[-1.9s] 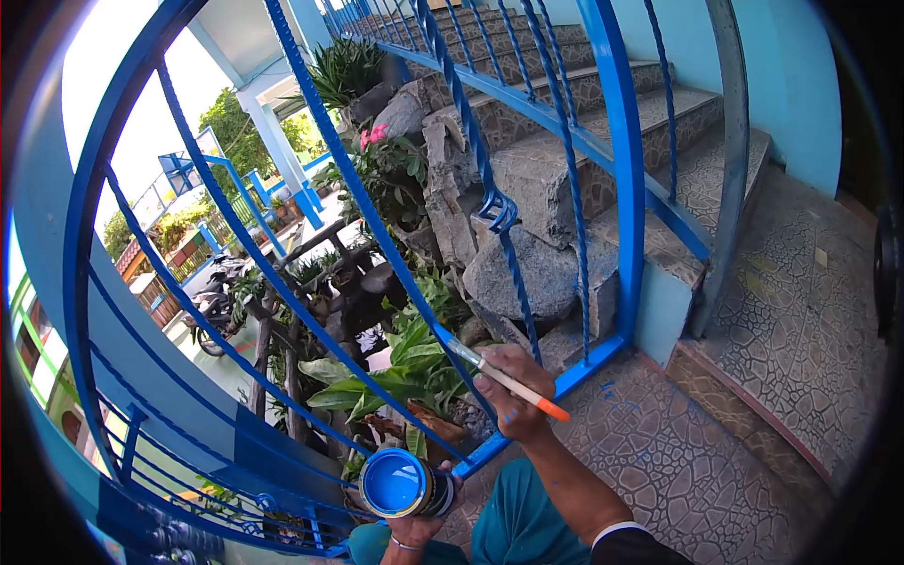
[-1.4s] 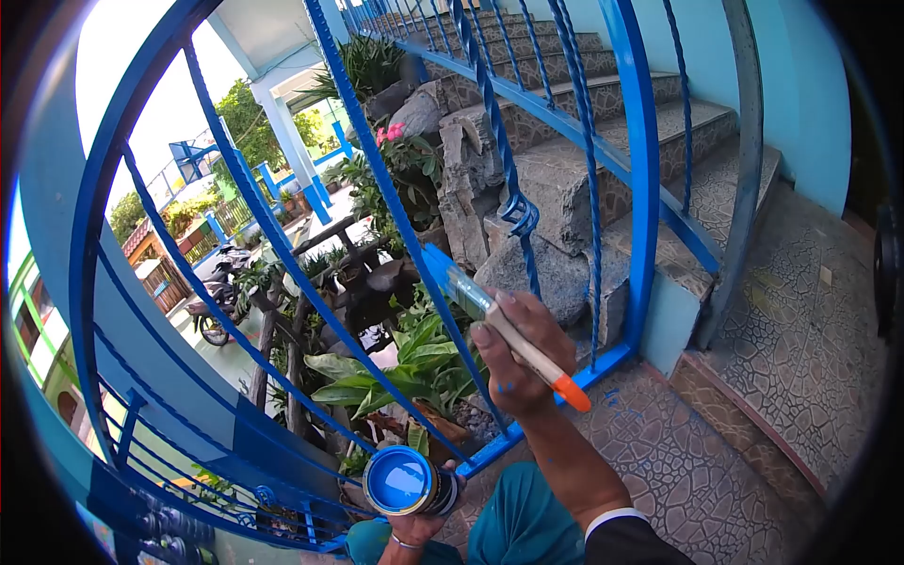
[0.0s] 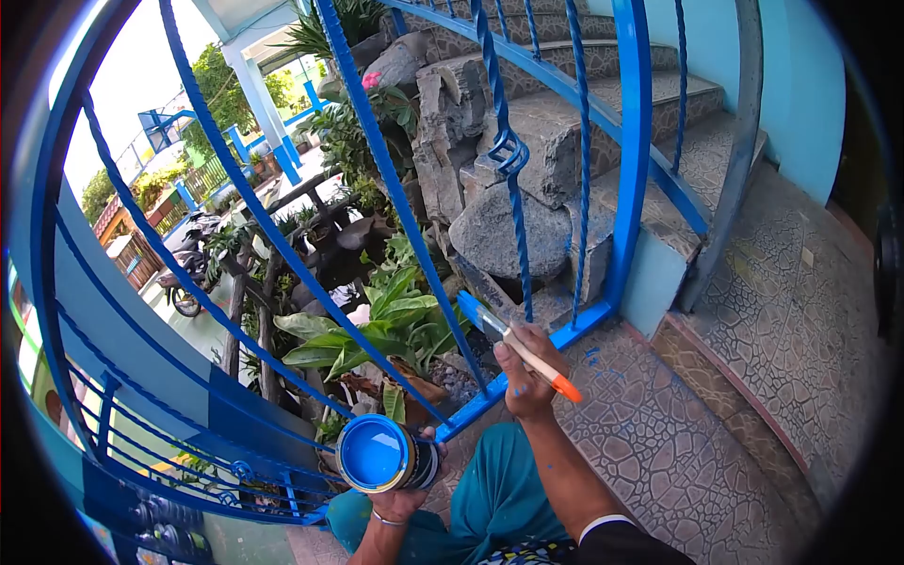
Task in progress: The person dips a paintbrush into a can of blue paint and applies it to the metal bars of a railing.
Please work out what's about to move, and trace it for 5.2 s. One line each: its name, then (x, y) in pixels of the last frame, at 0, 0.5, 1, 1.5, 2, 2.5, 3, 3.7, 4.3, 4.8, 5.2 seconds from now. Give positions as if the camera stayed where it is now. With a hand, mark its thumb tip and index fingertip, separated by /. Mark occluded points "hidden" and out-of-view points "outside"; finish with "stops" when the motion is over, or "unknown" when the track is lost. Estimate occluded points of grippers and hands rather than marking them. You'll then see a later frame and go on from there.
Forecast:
paintbrush with orange-tipped handle: (520, 349) (509, 363) (521, 370) (508, 403) (509, 411) (510, 412) (521, 415) (526, 415) (521, 417) (527, 420) (509, 419)
open can of blue paint: (386, 455) (385, 457) (386, 454) (386, 455) (382, 454) (381, 453) (376, 453) (377, 452) (379, 453) (377, 460) (372, 472)
left hand: (371, 443)/(407, 428) (376, 444)/(414, 429) (376, 443)/(414, 428) (377, 443)/(413, 425) (372, 442)/(404, 423) (377, 443)/(401, 419) (372, 444)/(396, 419) (371, 444)/(397, 419) (372, 443)/(394, 420) (367, 451)/(403, 429) (354, 463)/(396, 442)
right hand: (498, 346)/(508, 326) (489, 361)/(502, 341) (497, 363)/(504, 348) (489, 400)/(499, 384) (493, 412)/(503, 396) (495, 413)/(504, 395) (505, 413)/(512, 398) (511, 414)/(517, 401) (510, 415)/(512, 405) (515, 423)/(519, 412) (494, 418)/(503, 402)

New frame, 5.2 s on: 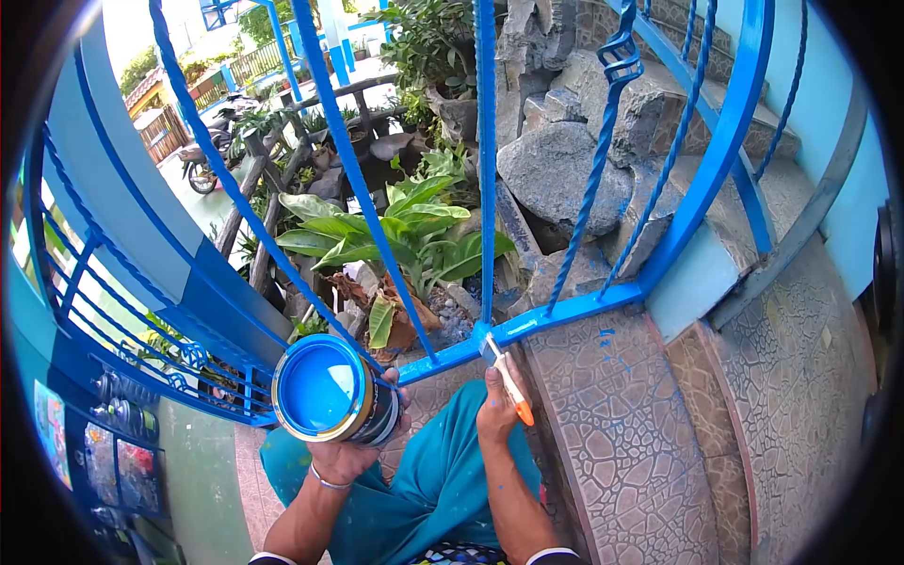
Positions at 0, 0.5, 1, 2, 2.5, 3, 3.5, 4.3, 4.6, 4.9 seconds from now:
paintbrush with orange-tipped handle: (506, 376) (519, 360) (518, 379) (543, 345) (543, 345) (530, 369) (548, 319) (523, 253) outside hidden
open can of blue paint: (333, 393) (330, 394) (324, 394) (326, 392) (327, 390) (328, 390) (329, 389) (351, 367) (353, 335) (373, 327)
left hand: (316, 376)/(373, 364) (310, 379)/(365, 366) (303, 380)/(361, 367) (306, 379)/(363, 364) (309, 377)/(365, 364) (305, 376)/(368, 363) (298, 376)/(361, 361) (297, 359)/(357, 334) (297, 324)/(365, 299) (314, 309)/(386, 286)
right hand: (491, 369)/(505, 354) (502, 357)/(513, 341) (505, 376)/(514, 364) (540, 353)/(546, 329) (538, 353)/(542, 331) (513, 368)/(523, 355) (531, 329)/(547, 301) (487, 253)/(508, 212) outside unknown

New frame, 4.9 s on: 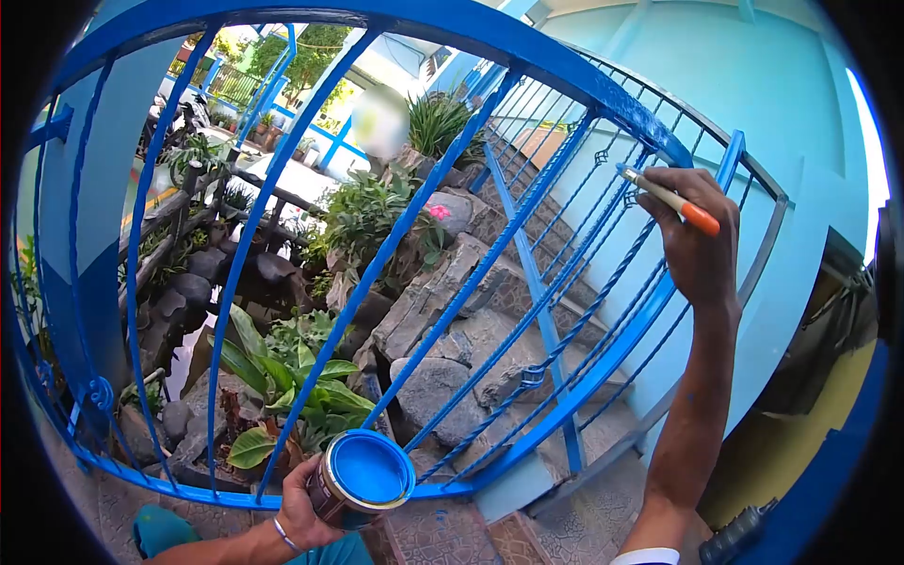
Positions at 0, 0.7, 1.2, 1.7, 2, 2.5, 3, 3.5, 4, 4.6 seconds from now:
paintbrush with orange-tipped handle: (664, 195) (613, 178) (614, 194) (604, 210) (605, 207) (600, 225) (584, 223) (576, 211) (576, 231) (641, 180)
left hand: (319, 455)/(366, 455) (312, 462)/(358, 467) (317, 463)/(360, 468) (309, 457)/(356, 466) (308, 459)/(354, 465) (307, 459)/(352, 466) stops
right hand: (645, 200)/(646, 177) (604, 186)/(595, 172) (613, 205)/(608, 192) (596, 222)/(591, 212) (603, 205)/(592, 198) (603, 213)/(589, 216) (587, 221)/(582, 225) (564, 218)/(564, 216) (572, 243)/(569, 240) (606, 180)/(623, 179)

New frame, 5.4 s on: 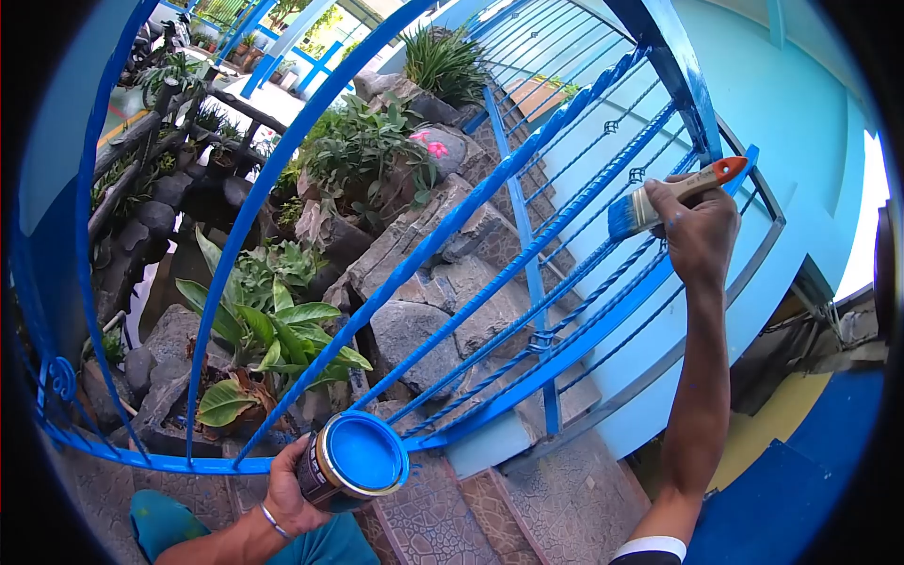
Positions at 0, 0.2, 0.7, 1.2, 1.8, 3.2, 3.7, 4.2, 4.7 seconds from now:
paintbrush with orange-tipped handle: (675, 194) (690, 183) (656, 224) (636, 228) (627, 245) (605, 288) (626, 246) (575, 312) (457, 437)
right hand: (655, 178)/(664, 185) (674, 169)/(686, 175) (647, 223)/(645, 223) (634, 235)/(626, 235) (622, 252)/(615, 254) (588, 280)/(586, 270) (603, 251)/(610, 232) (566, 310)/(565, 294) (419, 455)/(427, 427)

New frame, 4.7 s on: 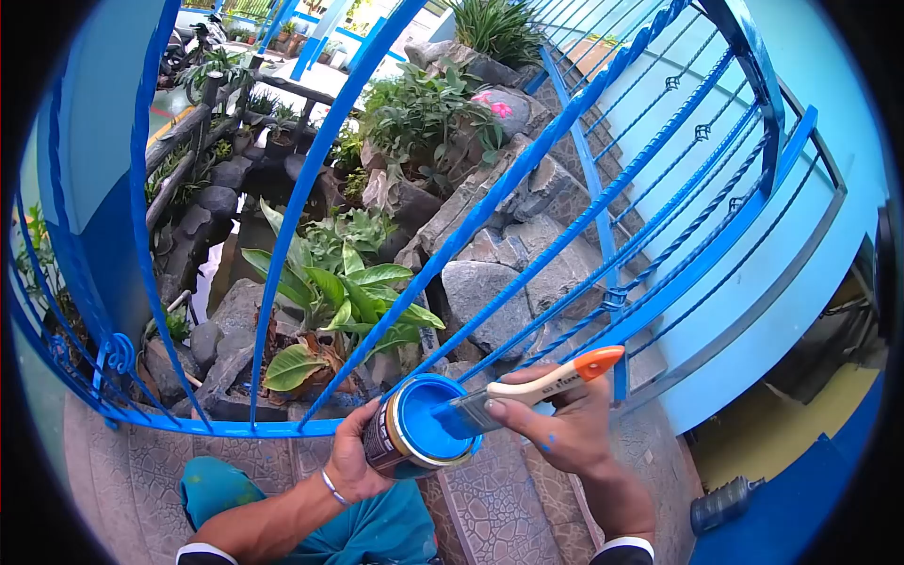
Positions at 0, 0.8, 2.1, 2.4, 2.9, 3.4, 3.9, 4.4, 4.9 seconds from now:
paintbrush with orange-tipped handle: (530, 393) (554, 382) (666, 272) (594, 332) (747, 166) (556, 295) (672, 221) (580, 322) (573, 351)
left hand: (377, 398)/(423, 398) (378, 400)/(417, 402) (372, 397)/(413, 396) (374, 396)/(414, 396) (373, 397)/(414, 396) (373, 398)/(415, 399) (374, 398)/(414, 398) (373, 401)/(411, 405) (359, 408)/(401, 408)
right hand: (489, 411)/(500, 382) (527, 385)/(541, 373) (651, 268)/(649, 252) (592, 324)/(585, 317) (721, 160)/(731, 148) (554, 309)/(553, 294) (659, 220)/(654, 206) (581, 309)/(571, 303) (572, 349)/(562, 335)

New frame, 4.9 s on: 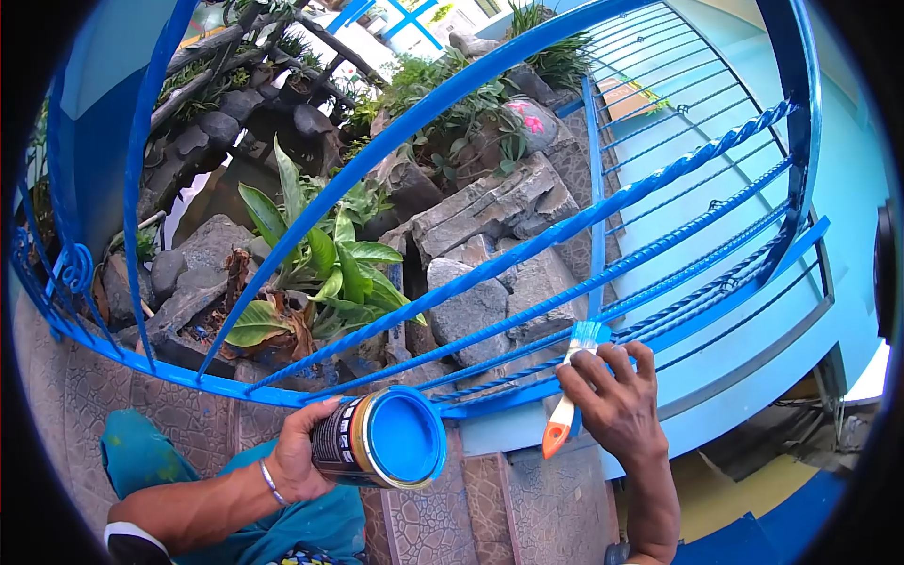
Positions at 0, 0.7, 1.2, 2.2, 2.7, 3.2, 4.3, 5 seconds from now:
paintbrush with orange-tipped handle: (572, 388) (567, 403) (609, 392) (518, 412) (601, 376) (508, 394) (463, 390) (447, 381)
open can of blue paint: (379, 438) (370, 433) (371, 443) (367, 437) (363, 433) (360, 433) (343, 424) (343, 422)
left hand: (332, 397)/(375, 405) (311, 388)/(354, 393) (309, 394)/(356, 403) (304, 392)/(346, 396) (302, 386)/(346, 392) (296, 385)/(341, 392) (263, 367)/(320, 370) (262, 367)/(319, 369)
right hand: (571, 386)/(566, 371) (556, 390)/(561, 379) (606, 364)/(615, 374) (515, 386)/(522, 394) (578, 359)/(599, 342) (512, 383)/(514, 375) (452, 413)/(446, 401) (428, 405)/(430, 399)

